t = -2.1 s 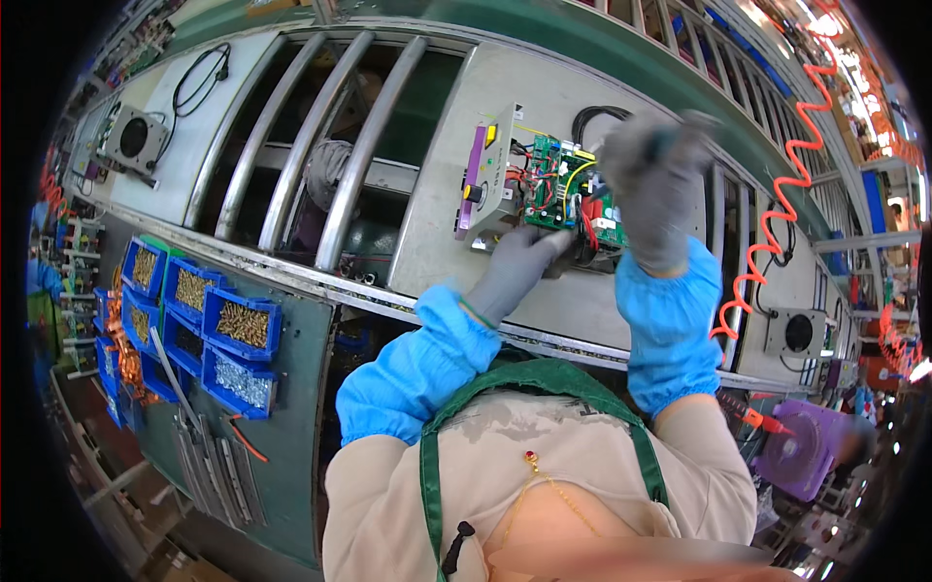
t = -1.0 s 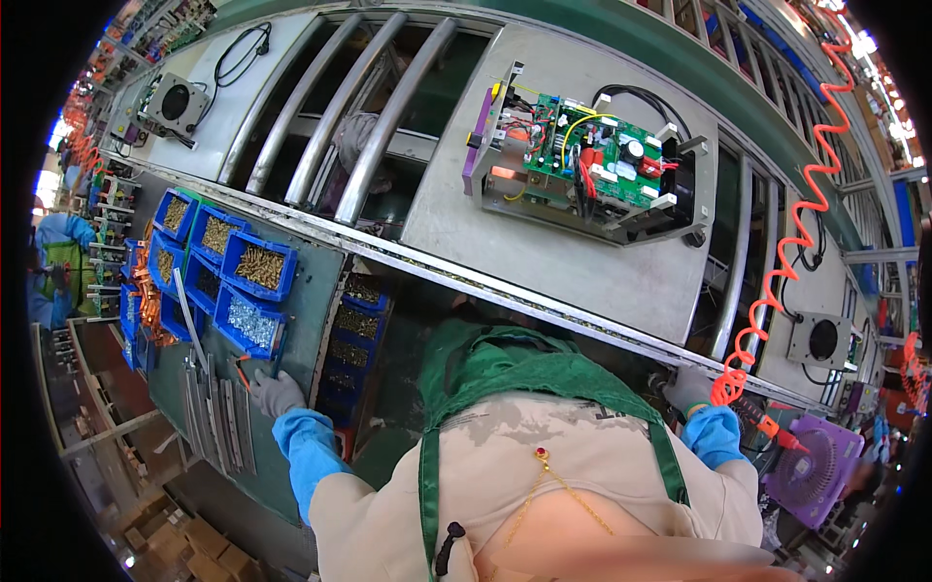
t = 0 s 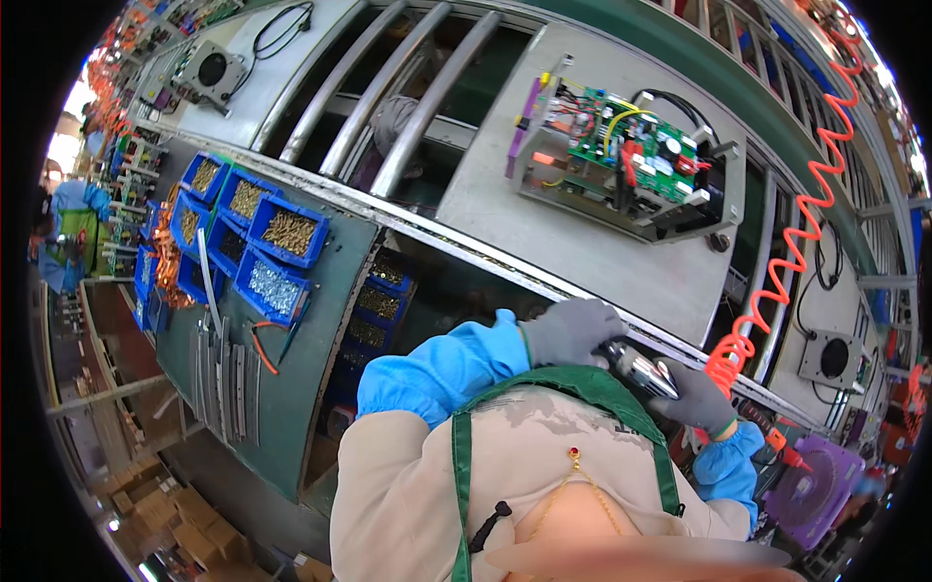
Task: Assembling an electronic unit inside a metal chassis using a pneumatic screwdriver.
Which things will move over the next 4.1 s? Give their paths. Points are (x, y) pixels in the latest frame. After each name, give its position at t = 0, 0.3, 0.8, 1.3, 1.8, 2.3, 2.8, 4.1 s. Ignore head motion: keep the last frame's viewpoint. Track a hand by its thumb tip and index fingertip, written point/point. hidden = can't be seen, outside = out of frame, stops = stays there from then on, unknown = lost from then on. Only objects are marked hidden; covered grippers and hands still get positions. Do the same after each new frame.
silver pneumatic screwdriver: (641, 370) (576, 329) (532, 303) (521, 300) (517, 308) (523, 311) (555, 297) (525, 300)
small brass screw: hidden hidden hidden hidden (450, 233) (453, 226) (512, 200) (456, 214)
left hand: (607, 358)/(621, 329) (555, 333)/(570, 311) (309, 242)/(302, 230) (286, 218)/(280, 217) (445, 225)/(451, 211) (433, 212)/(452, 208) (467, 203)/(484, 198) (442, 199)/(460, 192)
right hand: (655, 409)/(659, 365) (589, 361)/(560, 323) (545, 311)/(528, 311) (546, 326)/(519, 297) (523, 351)/(517, 284) (527, 353)/(521, 286) (550, 335)/(561, 276) (536, 346)/(530, 275)

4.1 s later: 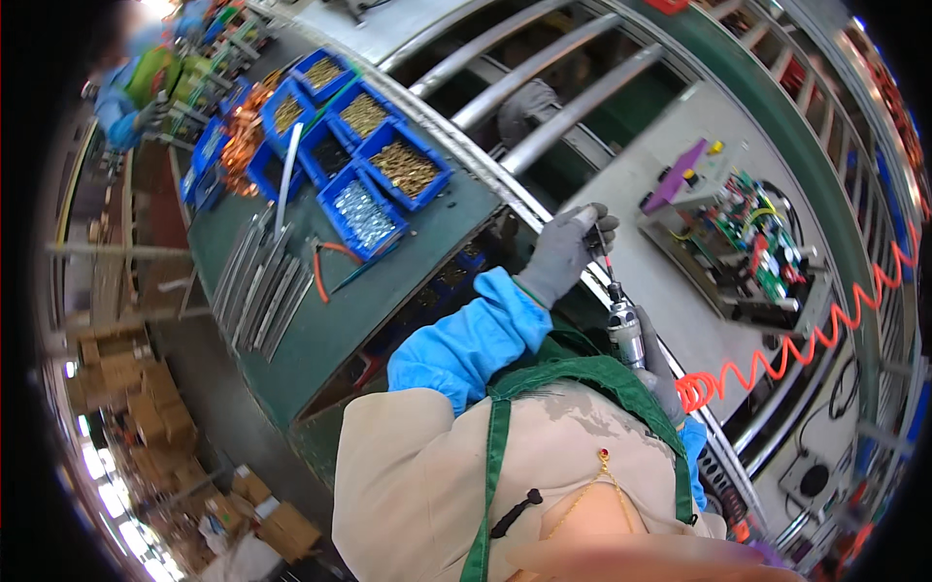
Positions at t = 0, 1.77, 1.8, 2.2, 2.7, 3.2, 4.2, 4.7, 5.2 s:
silver pneumatic screwdriver: (626, 332) (747, 464) (746, 472) (735, 475) (732, 463) (726, 450) (712, 423) (717, 418) (717, 411)
long flat metal bar: (285, 175) (736, 233) (733, 242) (754, 277) (759, 259) stops
small brass screw: (597, 228) (828, 382) (834, 383) (818, 398) (815, 375) (805, 356) (780, 320) stops
left hand: (588, 207)/(603, 208) (694, 230)/(722, 214) (705, 242)/(735, 234) (740, 280)/(762, 279) (752, 264)/(773, 269) (753, 261)/(773, 262) (754, 260)/(771, 258) stops
right hand: (628, 377)/(632, 309) (732, 495)/(761, 446) (737, 506)/(765, 458) (725, 517)/(746, 466) (724, 507)/(747, 451) (721, 494)/(741, 437) (704, 456)/(721, 412) (716, 453)/(727, 406) (705, 440)/(731, 400)

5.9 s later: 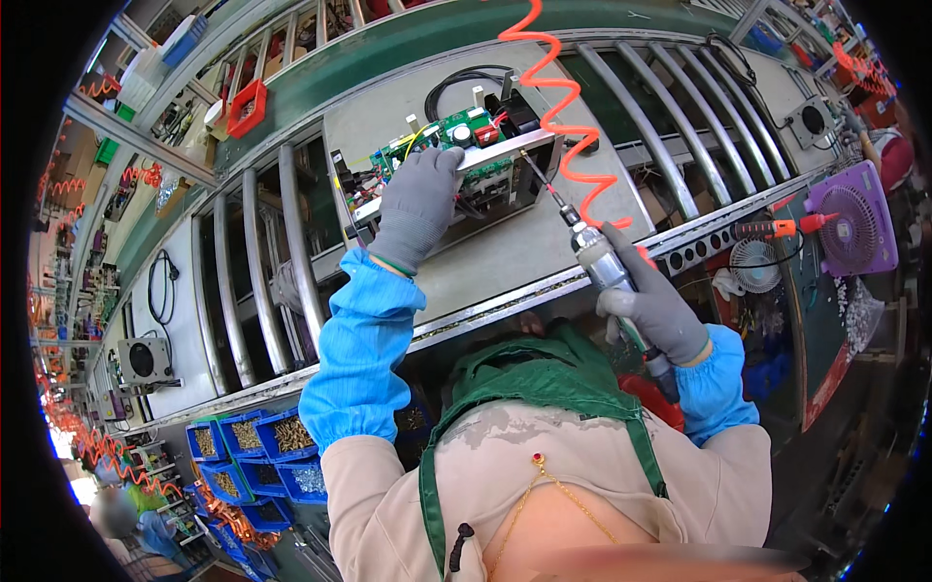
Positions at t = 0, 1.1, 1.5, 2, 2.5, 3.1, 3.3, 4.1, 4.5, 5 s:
left hand: (452, 178)/(454, 156) (319, 470)/(312, 472) (264, 416)/(261, 408) (496, 139)/(495, 133) (502, 147)/(501, 141) (504, 142)/(505, 137) (504, 145)/(506, 139) (515, 137)/(519, 134) (510, 144)/(510, 140) (502, 158)/(513, 139)
right hand: (613, 291)/(604, 236) (619, 278)/(601, 229) (611, 287)/(598, 228) (622, 281)/(598, 231) (619, 285)/(596, 234) (612, 288)/(594, 233) (609, 291)/(593, 235) (604, 294)/(594, 235) (605, 295)/(592, 237) (597, 301)/(591, 234)

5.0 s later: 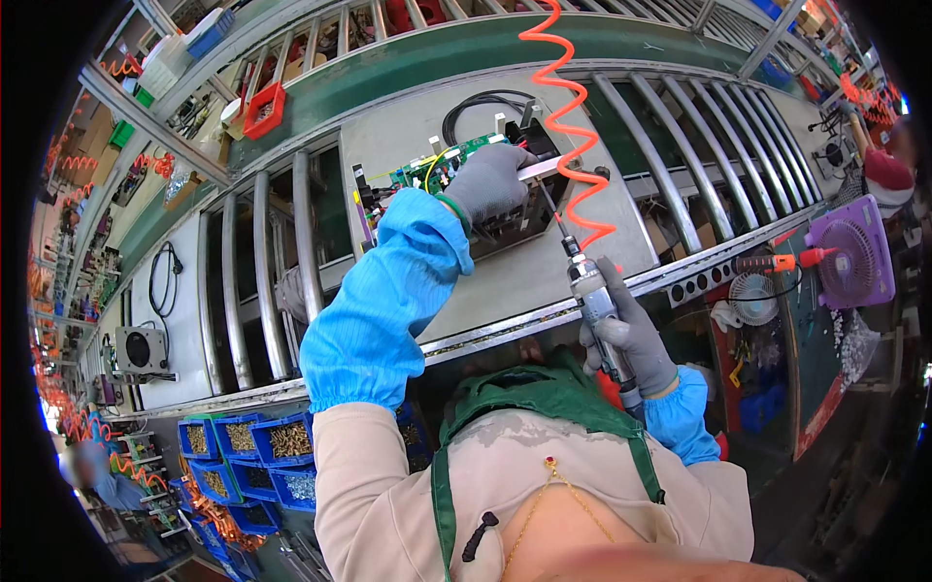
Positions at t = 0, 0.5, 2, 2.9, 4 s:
silver pneumatic screwdriver: (593, 294) (594, 295) (606, 324) (595, 302) (592, 304)
left hand: (518, 186)/(529, 167) (521, 186)/(536, 158) (576, 303)/(613, 283) (523, 185)/(522, 170) (525, 184)/(523, 168)
right hand: (602, 330)/(599, 265) (601, 330)/(600, 268) (640, 348)/(594, 323) (608, 324)/(588, 276) (595, 309)/(585, 327)

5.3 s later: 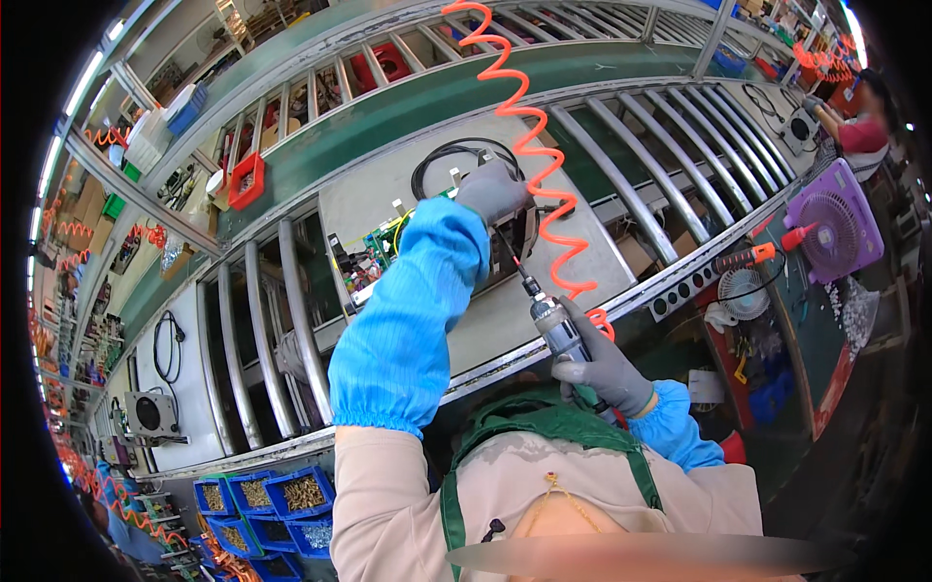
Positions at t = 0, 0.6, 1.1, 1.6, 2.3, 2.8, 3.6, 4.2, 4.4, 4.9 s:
silver pneumatic screwdriver: (558, 330) (560, 328) (563, 331) (560, 331) (552, 296) (556, 275) (547, 298) (539, 351) (511, 366) (460, 406)
long flat metal bar: (495, 220) (500, 220) (505, 223) (508, 222) (438, 257) (439, 265) (428, 254) stops
metal chassis with green circuit board: (431, 240) (431, 245) (458, 258) (461, 257) (430, 244) stops
left hand: (524, 193)/(508, 194) (526, 197)/(510, 198) (528, 194)/(515, 197) (531, 188)/(518, 195) (500, 240)/(477, 225) (486, 254)/(468, 249) (373, 374)/(367, 362) (329, 500)/(321, 495) (306, 498)/(301, 492) (309, 470)/(304, 455)
right hand: (559, 373)/(561, 304) (567, 370)/(562, 301) (573, 367)/(562, 303) (570, 365)/(561, 304) (562, 293)/(550, 263) (542, 234)/(503, 192) (567, 300)/(556, 276) (555, 349)/(548, 355) (532, 361)/(525, 366) (495, 395)/(469, 386)

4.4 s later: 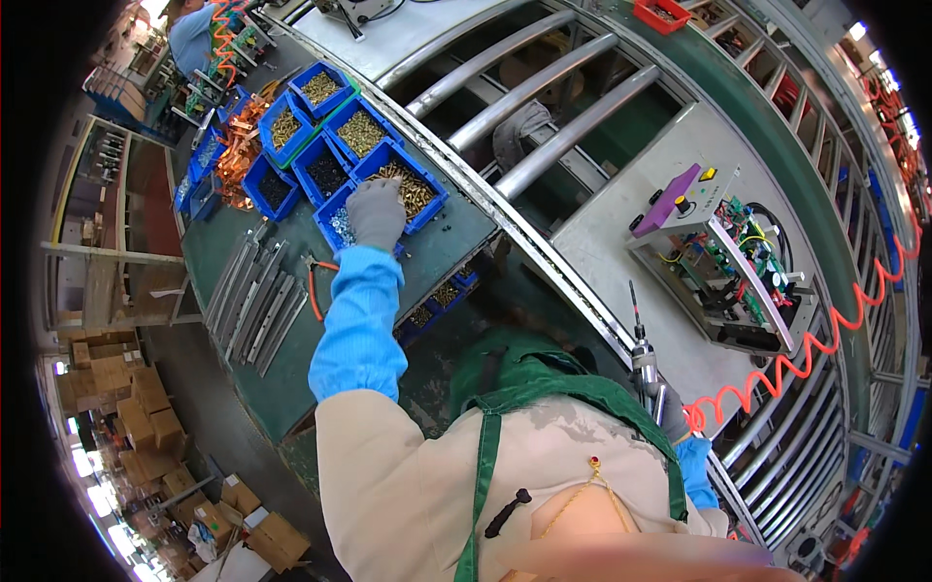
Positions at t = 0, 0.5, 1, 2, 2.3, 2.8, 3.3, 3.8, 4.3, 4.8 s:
silver pneumatic screwdriver: (647, 372) (640, 362) (631, 370) (623, 375) (605, 359) (635, 357) (689, 422) (694, 420) (691, 401) (709, 405)
small brass screw: hidden hidden (581, 241) (581, 257) (562, 243) (599, 226) (715, 287) (747, 302) (735, 282) (744, 286)
left hand: (393, 195)/(396, 185) (445, 193)/(457, 179) (570, 242)/(582, 228) (581, 246)/(585, 252) (552, 237)/(566, 232) (362, 229)/(356, 224) (586, 193)/(599, 179) (681, 278)/(689, 276) (744, 254)/(742, 245) (746, 256)/(743, 249)
right hand: (649, 386)/(634, 377) (658, 391)/(629, 345) (613, 411)/(631, 341) (614, 417)/(622, 342) (605, 405)/(611, 327) (619, 409)/(638, 330) (667, 463)/(679, 397) (668, 461)/(669, 412) (661, 427)/(665, 396) (688, 438)/(706, 385)

